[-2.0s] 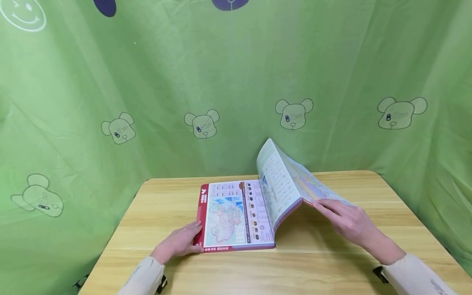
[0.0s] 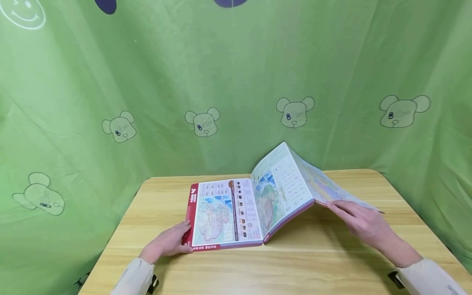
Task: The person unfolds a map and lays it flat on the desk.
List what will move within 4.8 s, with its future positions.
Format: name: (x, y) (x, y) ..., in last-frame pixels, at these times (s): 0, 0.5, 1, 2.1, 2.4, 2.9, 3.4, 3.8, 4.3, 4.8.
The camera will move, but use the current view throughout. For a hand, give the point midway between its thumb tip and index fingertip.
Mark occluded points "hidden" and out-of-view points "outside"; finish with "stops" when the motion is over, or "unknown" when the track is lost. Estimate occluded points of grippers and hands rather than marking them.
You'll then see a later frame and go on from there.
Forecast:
folding map with red border: (281, 189) (285, 192) (286, 195) (291, 201) (290, 201) (292, 201) (291, 200) stops
left hand: (205, 235) (205, 234) (206, 235) (207, 235) (208, 235) (209, 236) (214, 237) stops
right hand: (345, 210) (353, 212) (355, 215) (362, 223) (361, 221) (362, 220) (365, 212) stops

